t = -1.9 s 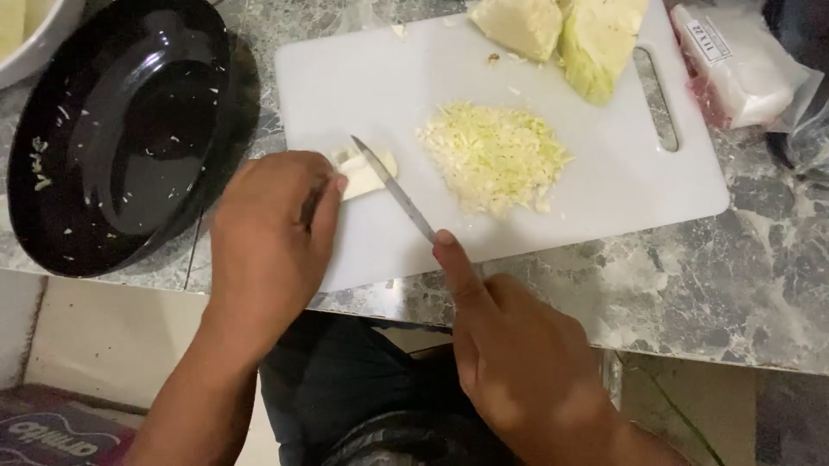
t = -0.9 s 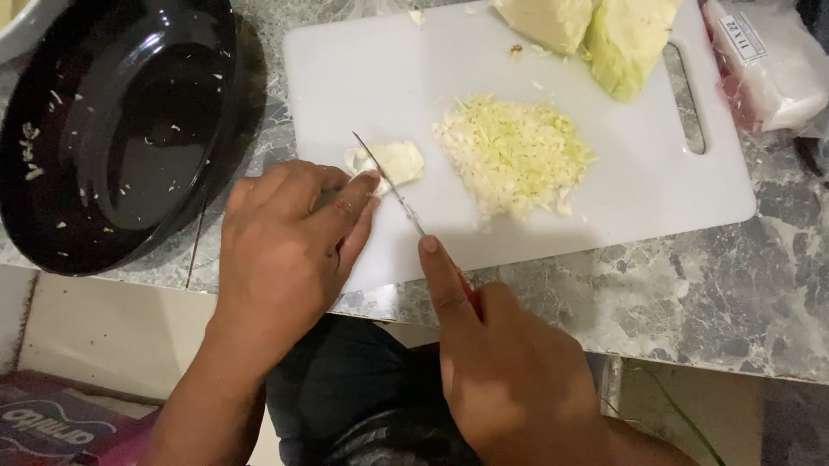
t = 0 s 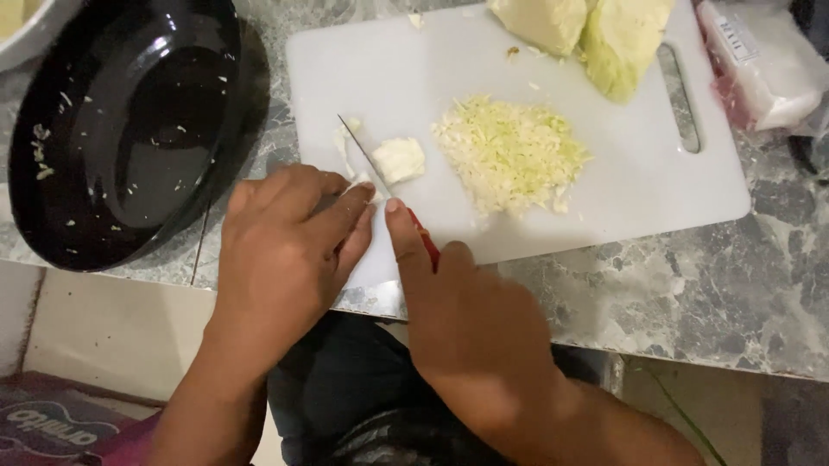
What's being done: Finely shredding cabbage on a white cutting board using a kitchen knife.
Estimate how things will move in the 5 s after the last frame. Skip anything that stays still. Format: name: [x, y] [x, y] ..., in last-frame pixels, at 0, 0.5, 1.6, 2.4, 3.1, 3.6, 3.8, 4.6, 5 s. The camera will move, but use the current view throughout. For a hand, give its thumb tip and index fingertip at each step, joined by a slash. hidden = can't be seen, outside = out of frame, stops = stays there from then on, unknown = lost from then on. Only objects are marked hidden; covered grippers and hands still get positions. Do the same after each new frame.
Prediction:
red-handled kitchen knife: [392, 199] [514, 84] [551, 72] [551, 77] [588, 38] [525, 91] [489, 155] [415, 266] [403, 257]
pale cabbage chunk: [400, 159] [406, 161] [398, 55] stops
small white cabbage piece: [361, 189] hidden [364, 199] [364, 199] [364, 199] [367, 195] [364, 203] [350, 206] [353, 203]
thin cabbage scraps: [347, 137] [347, 137] [347, 137] [396, 114] [394, 44] [423, 74] stops
left hand: [369, 205]/[366, 194] [395, 184]/[377, 166] [327, 140]/[326, 158] [391, 116]/[357, 149] [379, 67]/[389, 69] [379, 214]/[361, 215] [368, 223]/[369, 207] stops
right hand: [435, 287]/[399, 208] [596, 139]/[544, 77] [630, 127]/[600, 59] [625, 127]/[592, 60] [652, 100]/[627, 24] [593, 146]/[560, 79] [561, 201]/[602, 241] [451, 328]/[424, 284] [427, 342]/[403, 271]

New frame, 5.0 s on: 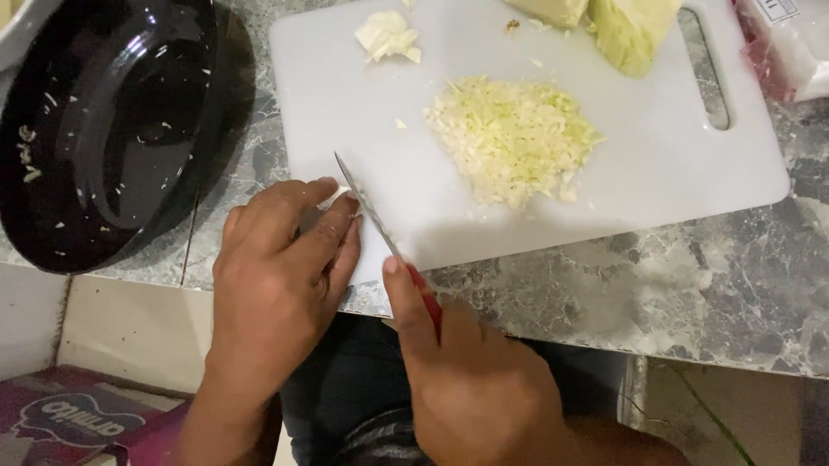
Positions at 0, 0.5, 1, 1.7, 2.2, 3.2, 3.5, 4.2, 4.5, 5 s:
red-handled kitchen knife: [394, 252] [396, 260] [395, 262] [393, 260] [404, 250] [382, 243] [400, 245] [398, 252] [376, 236] [379, 238]
left hand: [357, 220]/[352, 206] [352, 220]/[349, 205] [351, 220]/[348, 205] [347, 218]/[345, 201] [349, 219]/[343, 202] [331, 215]/[344, 207] [342, 216]/[340, 208] stops
right hand: [423, 342]/[392, 267] [429, 331]/[402, 279] [428, 331]/[403, 280] [415, 321]/[397, 277] [433, 335]/[411, 268] [415, 338]/[385, 263] [425, 342]/[406, 265] [431, 344]/[406, 268] [422, 332]/[382, 258] [420, 339]/[386, 261]

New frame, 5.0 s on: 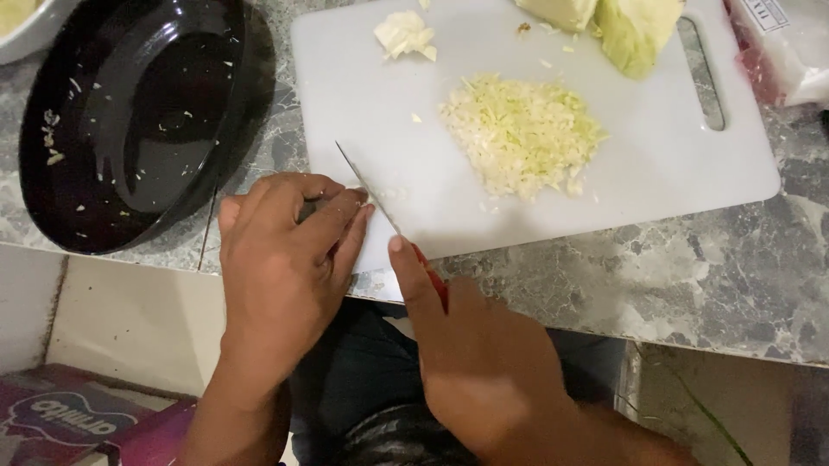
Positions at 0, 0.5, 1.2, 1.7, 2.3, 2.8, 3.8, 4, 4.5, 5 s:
red-handled kitchen knife: [394, 228] [402, 241] [390, 223] [403, 241] [402, 241] [409, 243] [384, 228] stops
left hand: [365, 204]/[363, 201] [363, 209]/[363, 199] [366, 209]/[363, 198] [360, 212]/[360, 203] [353, 212]/[358, 201] [363, 212]/[361, 202] [357, 210]/[356, 207] [354, 221]/[359, 206] [355, 213]/[354, 217] [356, 213]/[354, 210]
right hand: [431, 326]/[400, 250] [432, 337]/[407, 265] [427, 314]/[397, 242] [438, 340]/[409, 264] [436, 334]/[410, 263] [438, 343]/[417, 259] [403, 313]/[385, 245] [429, 328]/[398, 249] [411, 313]/[383, 248] [418, 321]/[392, 251]

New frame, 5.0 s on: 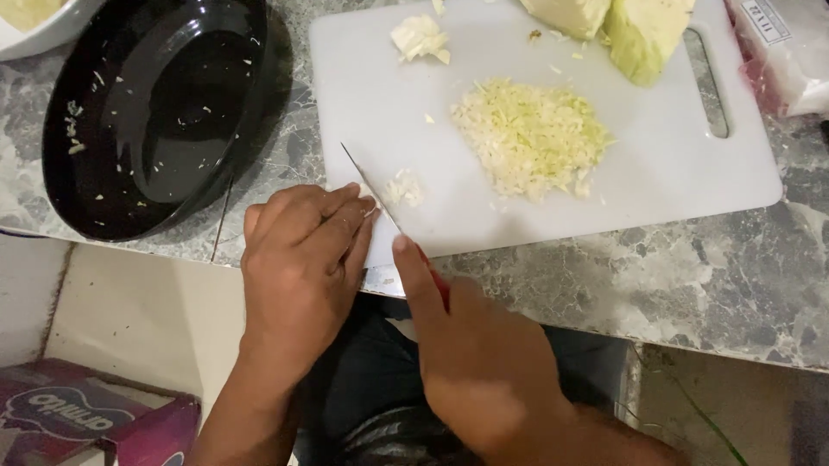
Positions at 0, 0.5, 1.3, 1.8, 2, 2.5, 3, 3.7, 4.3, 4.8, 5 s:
red-handled kitchen knife: [398, 229] [416, 233] [408, 230] [396, 215] [412, 222] [405, 217] [398, 218] [404, 218] [409, 221] [405, 218] [410, 230]
left hand: [370, 210]/[369, 206] [363, 212]/[369, 205] [363, 212]/[370, 197] [366, 211]/[370, 198] [368, 205]/[369, 201] [361, 207]/[371, 196] [370, 198]/[369, 197] [362, 202]/[366, 198] [368, 194]/[365, 202] [360, 196]/[367, 192] [357, 194]/[365, 195]
right hand: [427, 318]/[404, 248] [455, 319]/[422, 253] [443, 325]/[415, 252] [439, 297]/[400, 234] [444, 318]/[418, 240] [450, 313]/[414, 234] [438, 306]/[406, 236] [446, 310]/[416, 232] [446, 314]/[422, 235] [451, 310]/[416, 235] [448, 325]/[419, 248]

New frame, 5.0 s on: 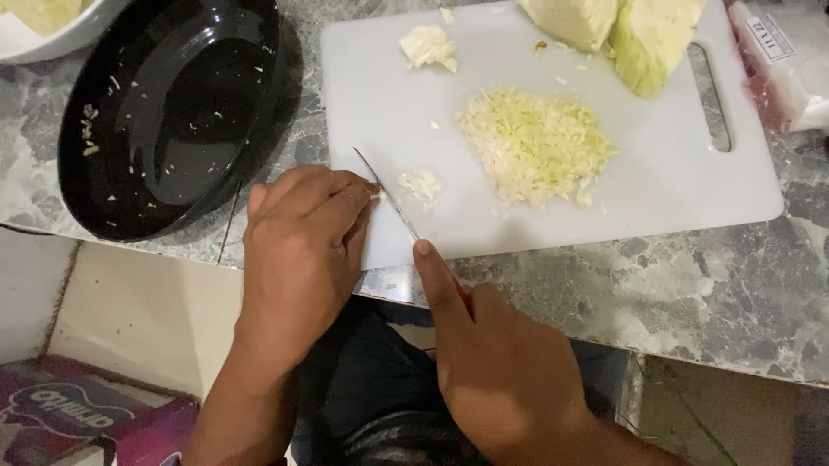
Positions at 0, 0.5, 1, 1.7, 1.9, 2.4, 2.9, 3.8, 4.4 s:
red-handled kitchen knife: [414, 234] [429, 221] [415, 220] [420, 226] [409, 210] [412, 205] [413, 206] [402, 202] [407, 209]
left hand: [363, 198]/[371, 200] [355, 195]/[371, 195] [362, 194]/[369, 201] [370, 189]/[366, 203] [366, 186]/[364, 208] [372, 187]/[368, 201] [365, 181]/[361, 189] [353, 187]/[364, 179] [361, 182]/[360, 187]
right hand: [449, 329]/[423, 253] [470, 314]/[439, 235] [465, 313]/[427, 233] [475, 316]/[430, 242] [473, 297]/[423, 223] [480, 282]/[426, 214] [470, 286]/[428, 215] [471, 287]/[416, 213] [458, 291]/[419, 218]

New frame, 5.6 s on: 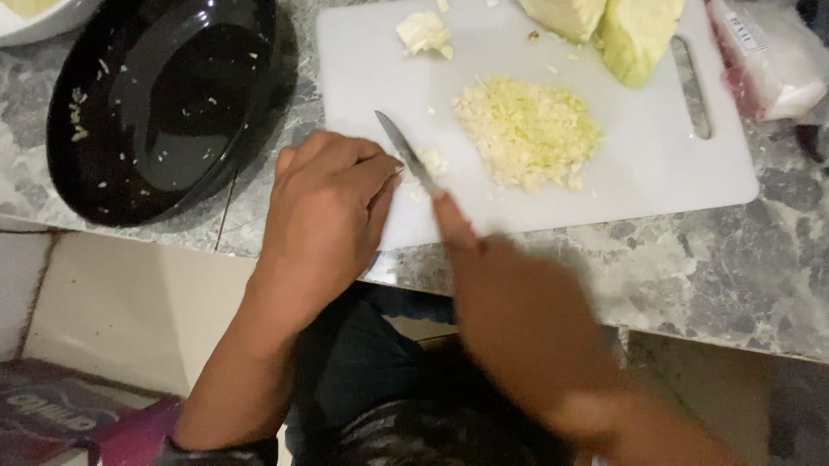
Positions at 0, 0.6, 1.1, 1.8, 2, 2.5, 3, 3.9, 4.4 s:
red-handled kitchen knife: [433, 189] [421, 169] [414, 185] [415, 189] [435, 170] [476, 164] [483, 172] [453, 159] [429, 166]
small white cabbage piece: [399, 171] [386, 177] [376, 175] [386, 187] hidden hidden hidden hidden hidden
left hand: [394, 179]/[392, 179] [377, 181]/[380, 184] [370, 178]/[368, 192] [381, 198]/[389, 186] [395, 198]/[402, 174] [474, 246]/[467, 151] [443, 205]/[422, 147] [401, 223]/[390, 207] [403, 157]/[401, 175]
right hand: [474, 274]/[446, 196] [484, 251]/[434, 168] [469, 276]/[428, 201] [466, 281]/[429, 203] [483, 222]/[446, 165] [518, 219]/[498, 149] [558, 264]/[492, 173] [525, 243]/[461, 156] [475, 262]/[440, 174]

